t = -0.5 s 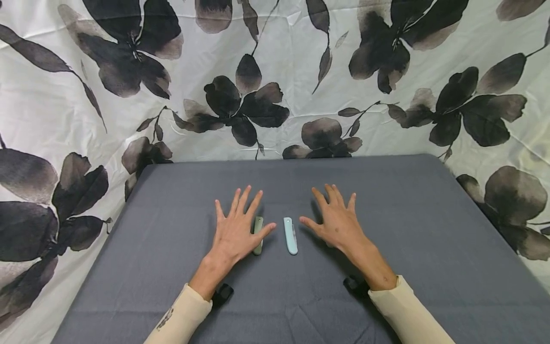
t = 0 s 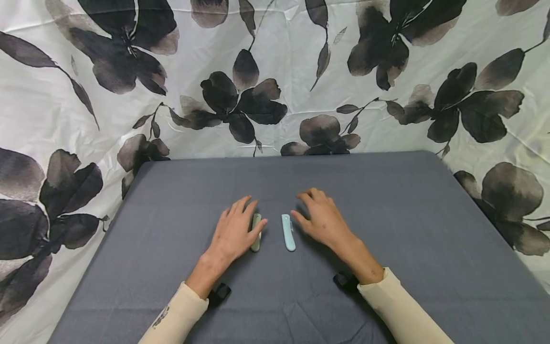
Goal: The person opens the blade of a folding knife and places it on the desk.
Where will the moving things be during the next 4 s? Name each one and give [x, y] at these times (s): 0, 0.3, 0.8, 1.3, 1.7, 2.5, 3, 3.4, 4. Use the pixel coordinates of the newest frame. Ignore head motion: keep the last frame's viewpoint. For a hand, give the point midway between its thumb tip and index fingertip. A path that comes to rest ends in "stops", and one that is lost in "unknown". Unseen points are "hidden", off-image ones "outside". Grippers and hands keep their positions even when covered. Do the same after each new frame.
pale green folding knife: [256, 231] [256, 231] [256, 231] [256, 231] [256, 231] [256, 232] [254, 230] [255, 222] [256, 214]
left hand: [268, 211] [266, 215] [263, 224] [261, 230] [262, 232] [262, 237] [262, 231] [261, 223] [262, 215]
right hand: [300, 205] [293, 210] [281, 214] [272, 216] [271, 215] [265, 220] [263, 217] [262, 209] [265, 204]

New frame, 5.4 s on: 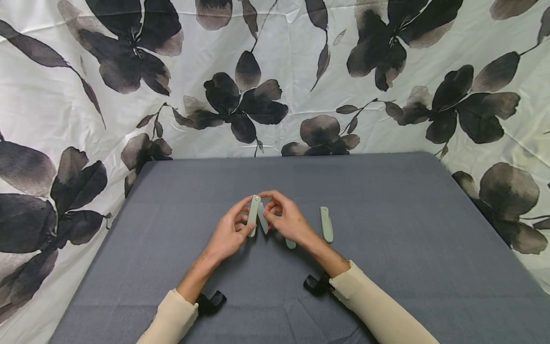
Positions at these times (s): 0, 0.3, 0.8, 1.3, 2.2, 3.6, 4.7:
left hand: [260, 210] [258, 208] [260, 210] [261, 213] [262, 216] [261, 218] [260, 225]
right hand: [266, 204] [266, 206] [268, 209] [272, 211] [275, 214] [277, 213] [280, 219]

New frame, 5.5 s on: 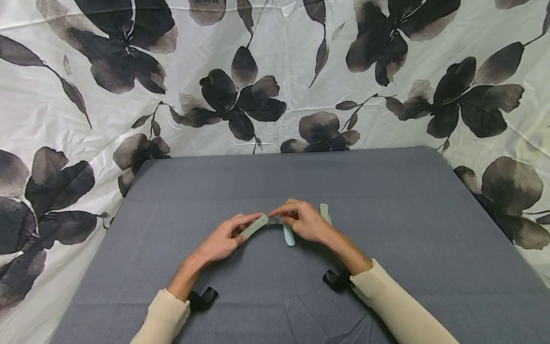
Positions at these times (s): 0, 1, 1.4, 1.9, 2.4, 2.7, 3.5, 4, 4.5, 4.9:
left hand: [261, 226] [261, 232] [262, 235] [263, 231] [264, 229] [266, 232] [264, 236] stops
right hand: [282, 218] [283, 221] [285, 223] [282, 211] [281, 196] [280, 192] [273, 195] [268, 196] [263, 201] [261, 204]

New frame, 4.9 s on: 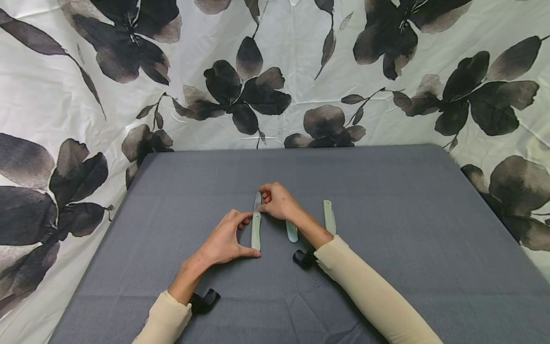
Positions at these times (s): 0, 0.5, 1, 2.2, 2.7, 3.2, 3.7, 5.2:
light blue folding knife: [292, 230] [292, 230] [292, 230] [292, 223] [289, 224] [289, 220] [284, 216] [283, 210]
left hand: [264, 235] [264, 234] [275, 227] [298, 228] [298, 229] [297, 224] [291, 219] [287, 206]
right hand: [264, 199] [266, 200] [283, 196] [293, 210] [294, 211] [294, 208] stops

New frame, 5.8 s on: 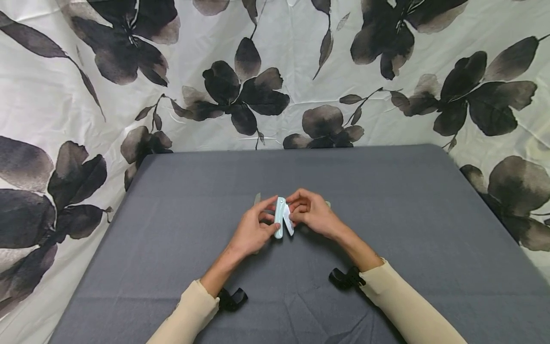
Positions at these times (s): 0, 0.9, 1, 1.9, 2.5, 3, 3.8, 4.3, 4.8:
left hand: [285, 210] [284, 202] [285, 202] [281, 208] [281, 211] [283, 214] [285, 220] stops
right hand: [293, 210] [293, 205] [294, 206] [294, 210] [297, 211] [300, 213] [304, 216] stops

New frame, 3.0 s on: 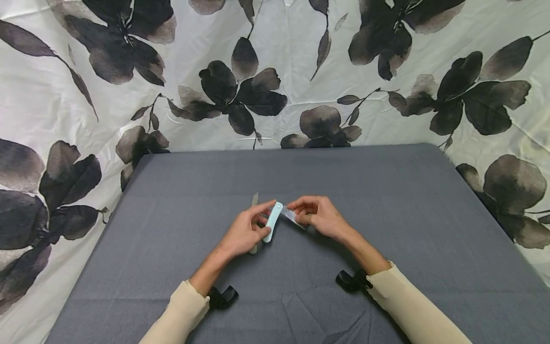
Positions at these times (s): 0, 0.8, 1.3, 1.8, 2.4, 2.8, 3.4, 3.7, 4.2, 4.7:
light blue folding knife: [275, 216] [277, 221] [277, 221] [278, 222] [279, 224] [280, 227] [282, 229] [281, 230] [284, 226] [284, 221]
left hand: [280, 215] [282, 221] [281, 223] [281, 224] [280, 227] [281, 229] [282, 232] [282, 232] [284, 229] [285, 225]
right hand: [297, 214] [301, 217] [301, 218] [302, 218] [302, 219] [302, 220] [302, 220] [301, 220] [302, 216] [302, 204]

